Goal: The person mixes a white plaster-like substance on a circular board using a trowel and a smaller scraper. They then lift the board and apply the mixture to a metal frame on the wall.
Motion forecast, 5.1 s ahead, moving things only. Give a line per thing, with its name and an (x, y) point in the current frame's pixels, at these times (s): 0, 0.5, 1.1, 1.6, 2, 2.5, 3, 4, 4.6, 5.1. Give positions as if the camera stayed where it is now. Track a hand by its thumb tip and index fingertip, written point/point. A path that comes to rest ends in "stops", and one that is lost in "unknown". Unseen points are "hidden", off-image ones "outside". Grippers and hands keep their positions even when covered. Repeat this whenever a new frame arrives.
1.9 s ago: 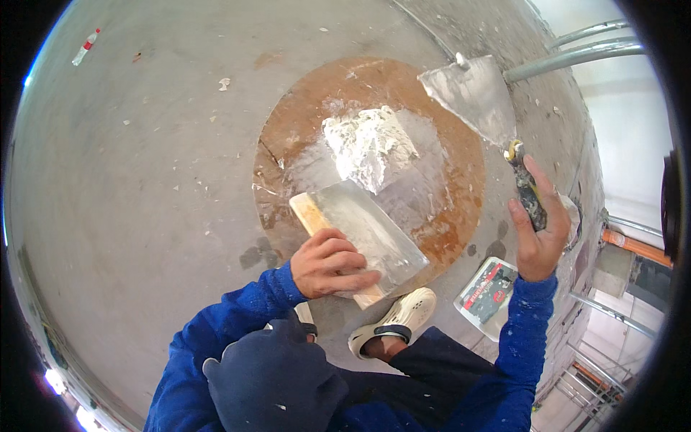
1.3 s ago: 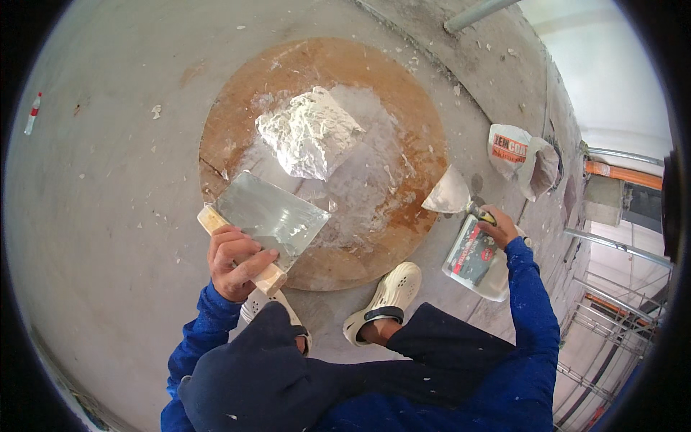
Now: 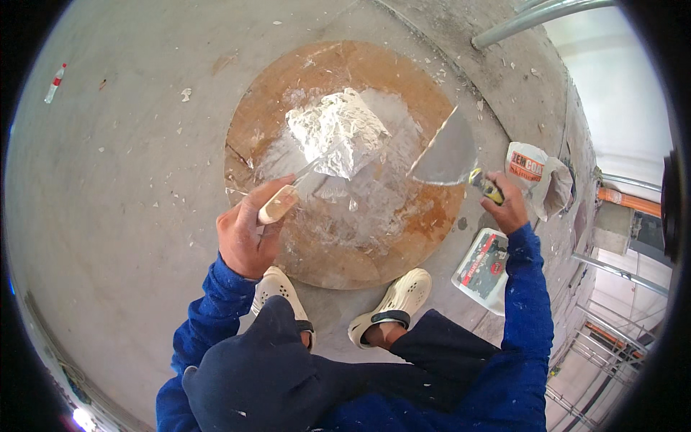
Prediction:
wide rectangular steel scraper with wooden grip: (300, 180) (275, 196) (282, 204) (270, 201) (270, 201) (259, 191) (270, 192) (235, 188) (270, 121) (276, 120)
putty knife with black and yellow handle: (459, 165) (424, 200) (404, 173) (564, 110) (525, 136) (452, 223) (351, 213) (385, 202) (357, 203) (348, 204)
left hand: (284, 207)/(280, 186) (266, 219)/(258, 202) (273, 224)/(262, 205) (265, 220)/(251, 200) (264, 223)/(248, 204) (256, 214)/(235, 194) (267, 215)/(245, 196) (236, 206)/(215, 187) (270, 134)/(254, 119) (275, 136)/(260, 121)
right hand: (483, 202)/(488, 179) (446, 223)/(447, 205) (430, 204)/(433, 185) (545, 179)/(564, 145) (528, 158)/(532, 158) (473, 243)/(472, 235) (357, 242)/(357, 242) (391, 234)/(392, 220) (359, 236)/(363, 196) (352, 239)/(356, 198)

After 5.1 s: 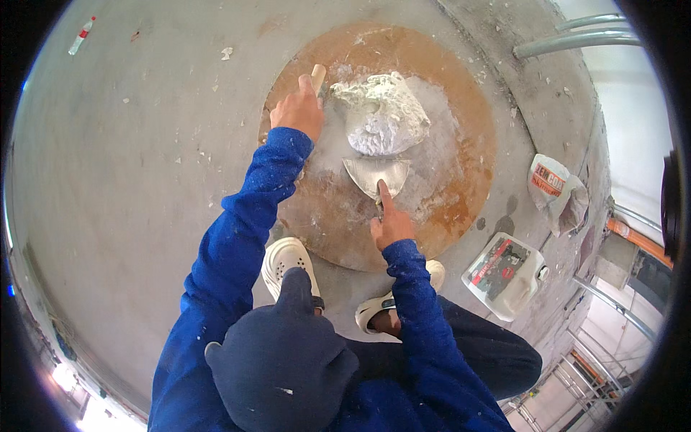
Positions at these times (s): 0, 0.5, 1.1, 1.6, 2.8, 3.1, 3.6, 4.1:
putty knife with black and yellow handle: (379, 184) (382, 167) (382, 172) (382, 160) (373, 169) (381, 165) (391, 157) (401, 159)
right hand: (377, 219)/(387, 179) (379, 216)/(389, 177) (381, 206)/(393, 167) (379, 205)/(388, 164) (377, 207)/(385, 168) (384, 201)/(390, 166) (391, 199)/(398, 162) (415, 193)/(416, 157)

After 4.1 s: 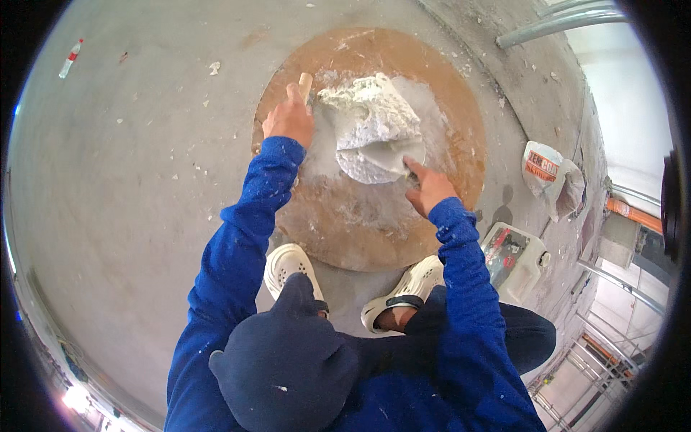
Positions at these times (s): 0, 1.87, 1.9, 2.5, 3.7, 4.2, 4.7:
wide rectangular steel scraper with wooden grip: (306, 93) (312, 89) (312, 91) (312, 91) (312, 90) (316, 82) (319, 81)
putty knife with black and yellow handle: (396, 159) (398, 147) (398, 154) (388, 156) (394, 144) (412, 150) (397, 143)
right hand: (413, 191)/(411, 156) (411, 186)/(407, 159) (412, 184)/(409, 157) (401, 184)/(399, 154) (412, 177)/(411, 151) (439, 172)/(427, 146) (413, 170)/(395, 144)

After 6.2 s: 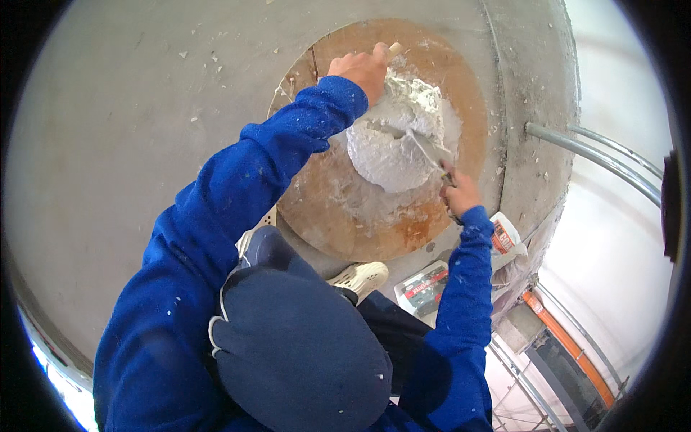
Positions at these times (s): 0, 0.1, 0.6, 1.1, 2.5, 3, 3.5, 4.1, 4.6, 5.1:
putty knife with black and yellow handle: (431, 158) (429, 170) (422, 150) (387, 149) (409, 143) (429, 143) (411, 137) (404, 121) (395, 126) (405, 115)
right hand: (441, 194)/(438, 169) (445, 195)/(441, 169) (430, 186)/(427, 158) (403, 180)/(403, 156) (415, 170)/(420, 147) (438, 179)/(436, 154) (419, 164)/(421, 144) (404, 156)/(403, 134) (405, 150)/(405, 131) (411, 139)/(408, 122)

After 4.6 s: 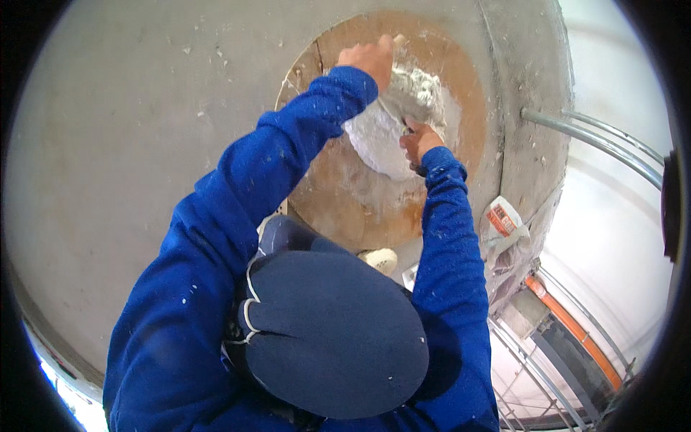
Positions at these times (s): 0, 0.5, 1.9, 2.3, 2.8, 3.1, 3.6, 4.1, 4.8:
wide rectangular steel scraper with wooden grip: (396, 45) (390, 45) (380, 38) (377, 37) (382, 38) (387, 39) (381, 38) stops
putty knife with black and yellow handle: (397, 114) (407, 104) (420, 103) (428, 119) (438, 107) (425, 114) (421, 101) (424, 91) (431, 89)
left hand: (380, 57)/(379, 46) (376, 57)/(375, 45) (367, 51)/(364, 38) stops
right hand: (409, 138)/(407, 119) (414, 126)/(410, 111) (427, 147)/(422, 130) (448, 146)/(442, 127) (450, 147)/(442, 124) (443, 139)/(434, 117) (443, 123)/(432, 102) (447, 115)/(439, 101) (454, 109)/(441, 91)

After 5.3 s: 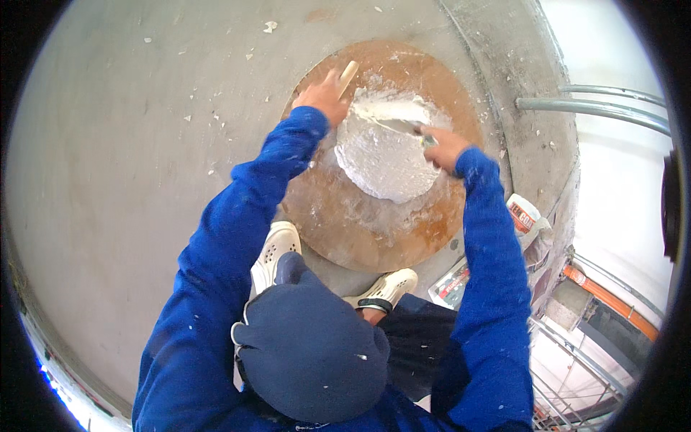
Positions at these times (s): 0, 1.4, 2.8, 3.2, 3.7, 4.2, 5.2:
wide rectangular steel scraper with wooden grip: (344, 82) (395, 189) (428, 212) (432, 202) (404, 168) (397, 174) (431, 185)
putty knife with black and yellow handle: (404, 127) (477, 220) (431, 172) (430, 170) (438, 190) (425, 212) (429, 144)
left hand: (335, 103)/(329, 84) (376, 203)/(413, 206) (412, 237)/(436, 212) (405, 221)/(420, 190) (388, 174)/(388, 134) (388, 174)/(397, 134) (420, 214)/(448, 189)
right hand: (428, 156)/(417, 131) (511, 261)/(494, 228) (418, 221)/(415, 219) (414, 219)/(423, 205) (419, 224)/(427, 203) (416, 229)/(418, 215) (396, 221)/(410, 199)

